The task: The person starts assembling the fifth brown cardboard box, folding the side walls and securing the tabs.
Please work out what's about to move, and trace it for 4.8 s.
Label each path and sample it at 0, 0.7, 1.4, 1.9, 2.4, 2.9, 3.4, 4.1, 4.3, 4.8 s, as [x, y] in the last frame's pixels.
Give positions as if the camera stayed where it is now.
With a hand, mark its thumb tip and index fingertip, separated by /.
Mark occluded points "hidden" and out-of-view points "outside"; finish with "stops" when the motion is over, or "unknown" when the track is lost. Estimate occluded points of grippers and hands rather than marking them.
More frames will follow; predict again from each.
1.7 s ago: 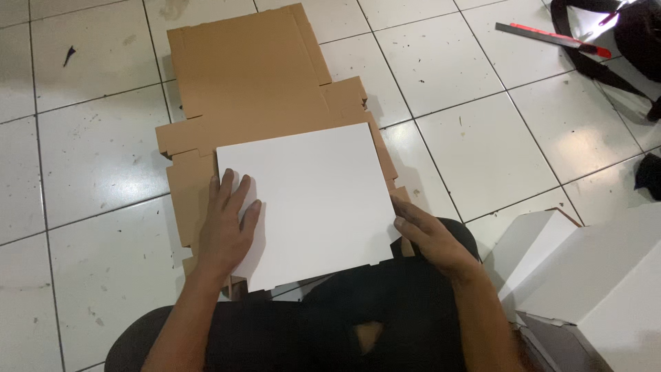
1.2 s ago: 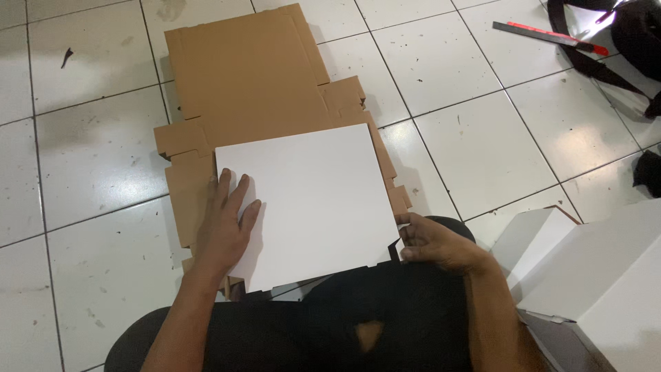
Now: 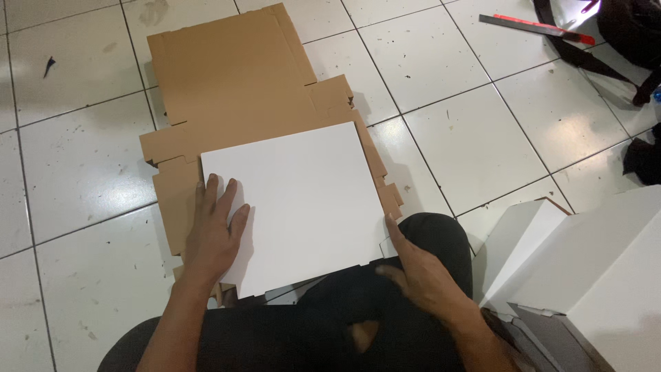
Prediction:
white folded cardboard box: [295, 205] [295, 203] [296, 202] [294, 202] [291, 189] [292, 195] [295, 198] stops
left hand: [243, 208]/[233, 183] [247, 211]/[236, 188] [299, 283]/[299, 232] [308, 267]/[297, 223] [290, 239]/[296, 201] [292, 269]/[315, 221] [303, 274]/[314, 226] [303, 272]/[316, 227] [303, 274]/[317, 226] [236, 260]/[248, 228]
right hand: [384, 268]/[390, 217] [393, 245]/[395, 229] [396, 253]/[396, 227] [394, 240]/[390, 226] [369, 228]/[373, 187] [389, 226]/[384, 214] [389, 250]/[382, 209] [370, 224]/[380, 189] [390, 212]/[383, 180] [381, 204]/[360, 181]

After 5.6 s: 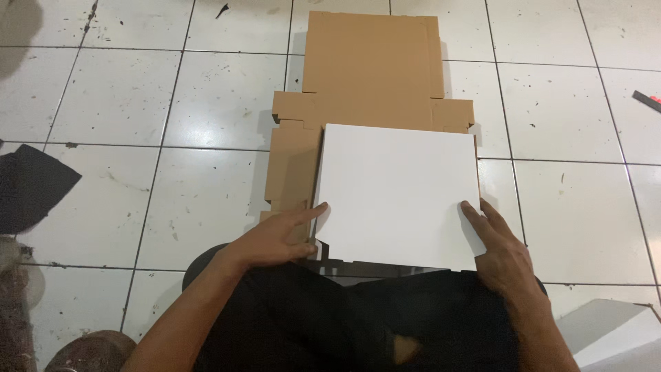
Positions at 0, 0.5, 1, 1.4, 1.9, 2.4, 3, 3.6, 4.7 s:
white folded cardboard box: [399, 196] [399, 196] [401, 194] [399, 220] [399, 221] [399, 218] [399, 211] [399, 225] [399, 201]
left hand: [313, 248]/[328, 205] [317, 219]/[326, 197] [331, 203]/[324, 179] [323, 206]/[329, 208] [358, 185]/[326, 172] [364, 182]/[327, 153] [353, 153]/[331, 139] [351, 195]/[335, 183] [345, 226]/[373, 211]
right hand: [480, 237]/[463, 204] [481, 241]/[459, 203] [475, 229]/[468, 203] [494, 277]/[480, 225] [458, 212]/[468, 211] [454, 194]/[467, 187] [443, 172]/[459, 167] [476, 216]/[468, 209] [455, 251]/[485, 217]

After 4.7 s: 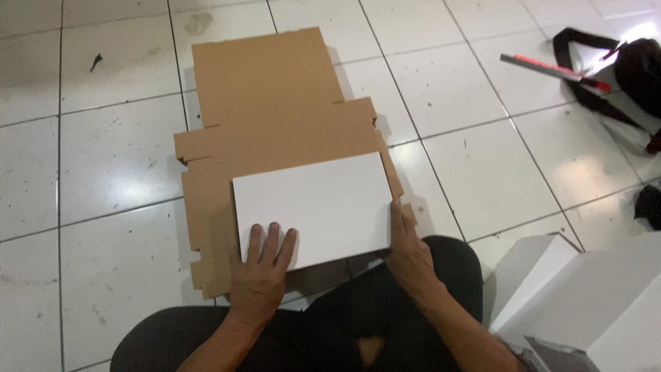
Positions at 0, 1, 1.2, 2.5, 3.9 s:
white folded cardboard box: [315, 215] [325, 220] [321, 214] [336, 213] [575, 250]
left hand: [269, 257]/[291, 234] [291, 291]/[256, 252] [270, 289]/[243, 254] [295, 248]/[241, 239] [262, 266]/[283, 263]
right hand: [382, 245]/[395, 206] [384, 232]/[392, 211] [372, 224]/[395, 216] [346, 227]/[344, 241] outside/[589, 361]

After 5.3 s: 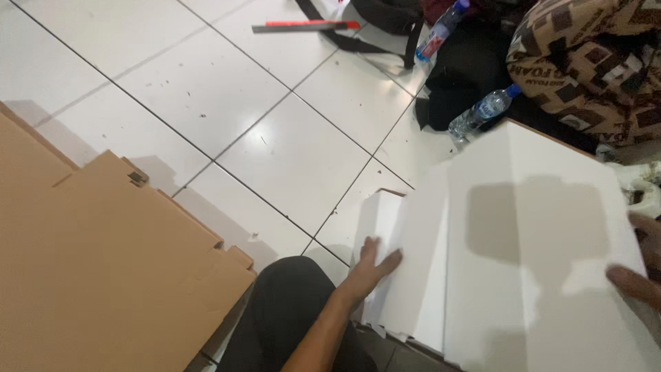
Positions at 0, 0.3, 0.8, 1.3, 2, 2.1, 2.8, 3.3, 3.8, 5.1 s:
white folded cardboard box: [547, 253] [529, 267] [500, 290] hidden hidden hidden hidden hidden hidden hidden
brown die-cut cardboard box blank: [52, 258] [52, 258] [52, 258] [38, 287] [65, 265] [65, 265] [91, 272] [98, 270] [84, 269] [89, 258]
nested stack of white folded boxes: [418, 263] [455, 283] [429, 338] outside hidden hidden hidden hidden hidden hidden
left hand: [401, 252]/[373, 238] [432, 295]/[409, 268] [395, 340]/[393, 323] outside outside outside outside outside outside outside

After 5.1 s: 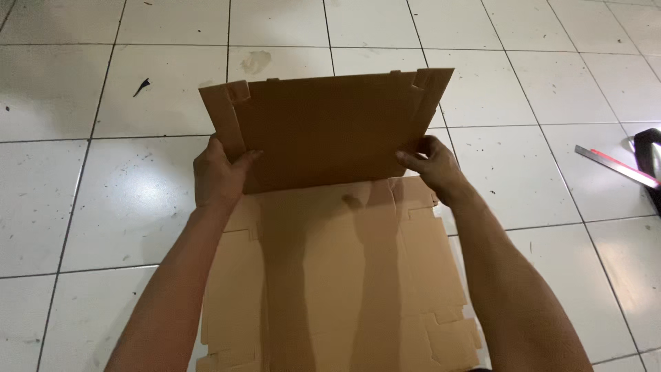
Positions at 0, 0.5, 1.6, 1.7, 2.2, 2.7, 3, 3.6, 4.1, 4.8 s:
brown die-cut cardboard box blank: [330, 222] [329, 235] [326, 231] [326, 228] [327, 236] stops
left hand: [253, 152]/[233, 147] [259, 179]/[237, 149] [264, 162]/[220, 159] [272, 168]/[240, 161] [253, 199]/[248, 181] [240, 228]/[215, 226] [245, 222]/[225, 216] [246, 219]/[207, 199] [289, 234]/[260, 208] [223, 210]/[209, 209]
right hand: [397, 155]/[421, 140] [398, 176]/[404, 155] [375, 248]/[389, 223] [376, 247]/[389, 224] [386, 245]/[404, 220] [404, 211]/[436, 200] [404, 209]/[435, 198] [411, 204]/[445, 187] [384, 206]/[386, 194] [410, 209]/[416, 205]

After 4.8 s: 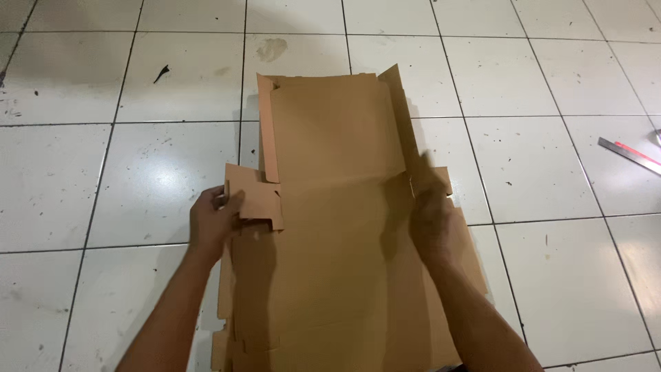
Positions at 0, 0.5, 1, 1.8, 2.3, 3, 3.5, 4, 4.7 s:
brown die-cut cardboard box blank: [344, 219] [350, 218] [350, 208] [350, 206] [349, 220] [386, 312] [353, 252] [349, 244] [348, 260]
left hand: [240, 190]/[227, 190] [305, 220]/[297, 200] [244, 148]/[253, 153] [298, 140]/[292, 118] [274, 193]/[287, 182] [283, 325]/[300, 297] [258, 217]/[246, 198] [257, 305]/[241, 285] [299, 318]/[287, 290]
right hand: [424, 195]/[430, 191] [442, 191]/[443, 196] [439, 193]/[443, 197] [437, 195]/[441, 198] [434, 201]/[438, 203] [470, 242]/[469, 234] [457, 287]/[456, 273] [458, 302]/[490, 285] [412, 342]/[407, 308]

